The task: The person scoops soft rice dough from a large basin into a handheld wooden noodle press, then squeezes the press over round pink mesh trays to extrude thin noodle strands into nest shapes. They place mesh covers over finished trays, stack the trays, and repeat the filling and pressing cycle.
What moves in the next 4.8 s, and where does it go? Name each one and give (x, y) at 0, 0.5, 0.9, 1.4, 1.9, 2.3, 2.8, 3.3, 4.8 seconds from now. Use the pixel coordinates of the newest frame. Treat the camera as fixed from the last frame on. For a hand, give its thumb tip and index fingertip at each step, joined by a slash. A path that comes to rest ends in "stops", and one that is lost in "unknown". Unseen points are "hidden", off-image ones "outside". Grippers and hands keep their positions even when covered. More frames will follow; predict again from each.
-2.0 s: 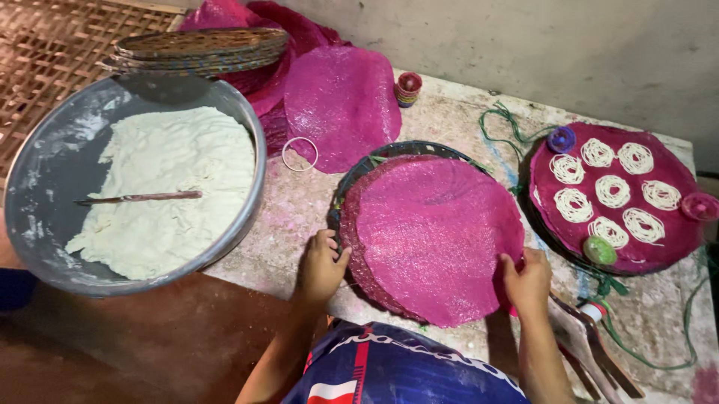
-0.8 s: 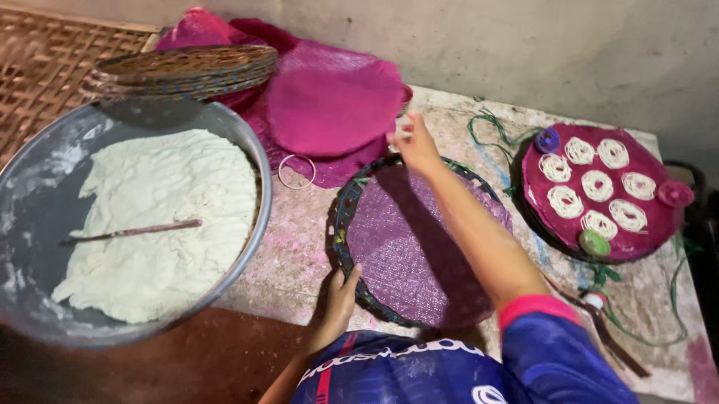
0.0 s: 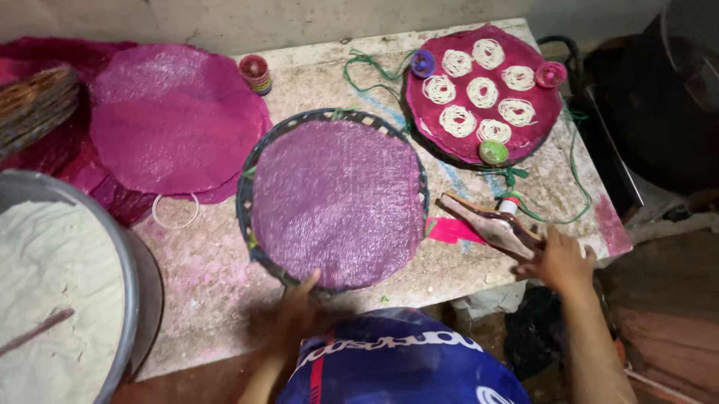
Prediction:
wooden noodle press: (500, 230) (515, 226) (350, 251) (327, 232) (331, 231) (339, 208) (343, 186) (424, 354) outside
long thin spatula: (34, 333) (34, 333) (34, 333) (34, 333) (34, 333) (34, 333) (34, 333) (34, 333) outside
left hand: (327, 290)/(320, 267) (279, 262)/(232, 267) (242, 200)/(282, 184) (225, 208)/(256, 217) (226, 207)/(257, 216) (247, 187)/(280, 186) (308, 230)/(298, 207) (382, 349)/(403, 315) outside
right hand: (516, 267)/(544, 222) (531, 275)/(521, 246) (406, 250)/(395, 265) (367, 224)/(384, 233) (370, 222)/(384, 234) (375, 203)/(392, 213) (380, 188)/(393, 200) (459, 319)/(430, 267) (7, 329)/outside

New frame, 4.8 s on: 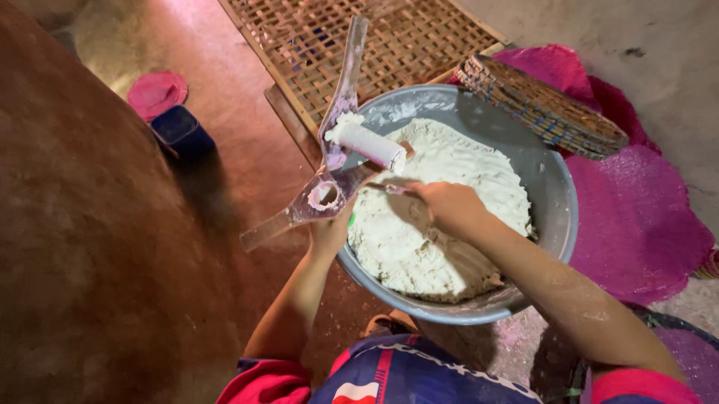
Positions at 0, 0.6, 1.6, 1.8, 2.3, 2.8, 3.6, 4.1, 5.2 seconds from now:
wooden noodle press: (331, 174) (341, 166) (382, 169) (381, 169) (401, 194) (408, 210) (382, 191) (384, 183) (388, 186)
long thin spatula: (395, 189) (446, 263) (432, 226) (452, 225) (473, 227) (477, 227) (497, 208) (490, 206) (439, 211)
left hand: (353, 195)/(345, 182) (358, 179)/(353, 165) (397, 187)/(390, 154) (400, 189)/(372, 133) (403, 204)/(408, 170) (424, 242)/(428, 208) (404, 209)/(407, 172) (397, 209)/(402, 187) (388, 196)/(390, 165)
right hand: (421, 213)/(408, 194) (472, 276)/(451, 259) (450, 253)/(443, 218) (467, 254)/(457, 226) (496, 234)/(484, 226) (451, 240)/(448, 221) (537, 238)/(523, 227) (496, 235)/(481, 216) (472, 228)/(469, 212)

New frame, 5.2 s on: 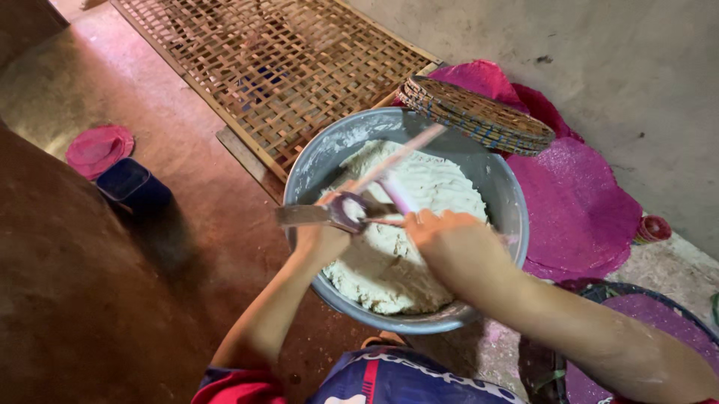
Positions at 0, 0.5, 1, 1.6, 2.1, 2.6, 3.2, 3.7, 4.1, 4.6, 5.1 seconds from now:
wooden noodle press: (351, 208) (476, 260) outside outside outside (689, 385) (681, 376) (685, 382) (716, 372) (702, 339) (708, 333)
long thin spatula: (402, 223) (366, 244) stops
left hand: (352, 217)/(349, 187) (432, 298)/(443, 274) outside (680, 378)/outside (632, 300)/(649, 299) (619, 275)/(633, 284) (612, 269)/(643, 294) (608, 340)/(607, 324) (633, 248)/(662, 270) (627, 236)/(636, 255) (636, 235)/(654, 252)
right hand: (433, 234)/(428, 220) (561, 248)/(549, 170) outside outside outside outside outside outside outside outside outside

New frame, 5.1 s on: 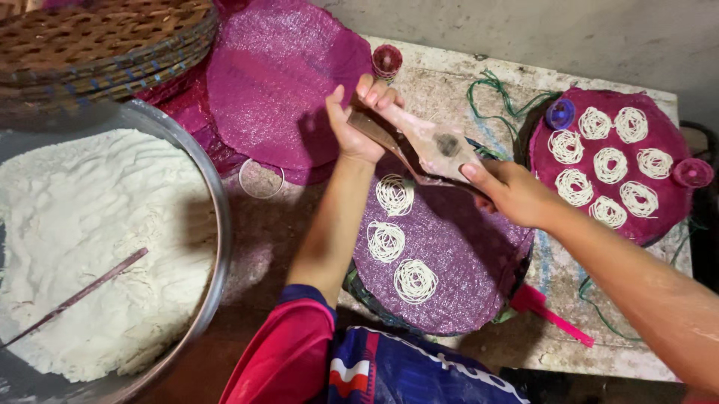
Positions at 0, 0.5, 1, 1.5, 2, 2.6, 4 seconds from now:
wooden noodle press: (436, 150) (447, 142) (476, 159) (474, 132) (480, 126) (498, 128) (468, 187)
left hand: (341, 87)/(364, 97) (374, 146)/(380, 144) (376, 74)/(404, 97) (376, 60)/(401, 85) (388, 51)/(415, 74) (424, 114)/(426, 105) (385, 122)/(407, 140)
right hand: (469, 170)/(473, 193) (477, 166)/(474, 186) (508, 172)/(501, 212) (503, 147)/(504, 174) (509, 144)/(511, 170) (522, 154)/(517, 178) (502, 211)/(504, 219)

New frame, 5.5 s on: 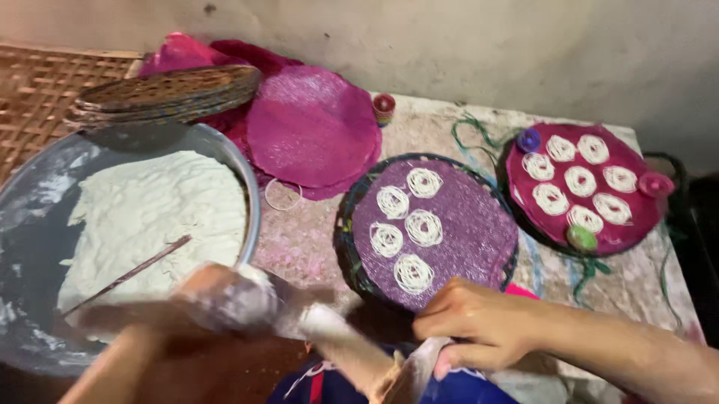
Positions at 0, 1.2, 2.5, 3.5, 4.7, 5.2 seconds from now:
wooden noodle press: (326, 331) (98, 272) (122, 284) (164, 264) (9, 297) (15, 279)
long thin spatula: (128, 275) (128, 275) (128, 275) (128, 275) (98, 279) (144, 256)
white noodle nest: (424, 228) (424, 228) (391, 235) (272, 237) (26, 311) hidden
left hand: (285, 347)/(290, 351) (152, 308)/(157, 304) (153, 313)/(153, 306) (180, 262)/(154, 246) (52, 294)/outside (62, 277)/(1, 264)
right hand: (430, 373)/(441, 336) (432, 207)/(416, 194) (396, 239)/(391, 223) (289, 239)/(269, 220) (152, 271)/(122, 269) (186, 244)/(174, 246)

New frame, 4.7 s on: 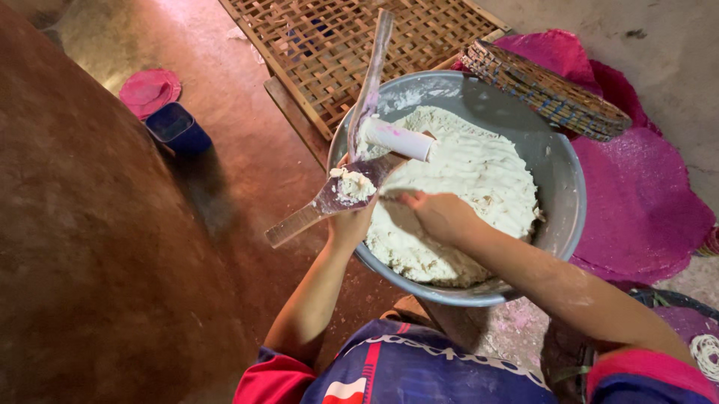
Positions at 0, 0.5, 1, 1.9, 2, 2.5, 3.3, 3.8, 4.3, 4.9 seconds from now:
wooden noodle press: (357, 171) (375, 165) (435, 213) (431, 205) (417, 198) (423, 201) (406, 157) (429, 156) (615, 362) outside
long thin spatula: (393, 198) (479, 229) (488, 217) (506, 223) (494, 217) (501, 213) (463, 202) (428, 242) stops
left hand: (376, 189)/(355, 155) (394, 185)/(381, 149) (446, 230)/(447, 200) (438, 224)/(445, 191) (427, 213)/(431, 179) (431, 215)/(431, 176) (413, 174)/(409, 141) (420, 207)/(434, 185) (587, 373)/(596, 345) outside
right hand: (419, 219)/(400, 199) (510, 245)/(488, 234) (504, 236)/(492, 226) (490, 234)/(487, 221) (525, 230)/(513, 216) (484, 224)/(477, 210) (469, 215)/(459, 184) (509, 208)/(510, 154) outside outside

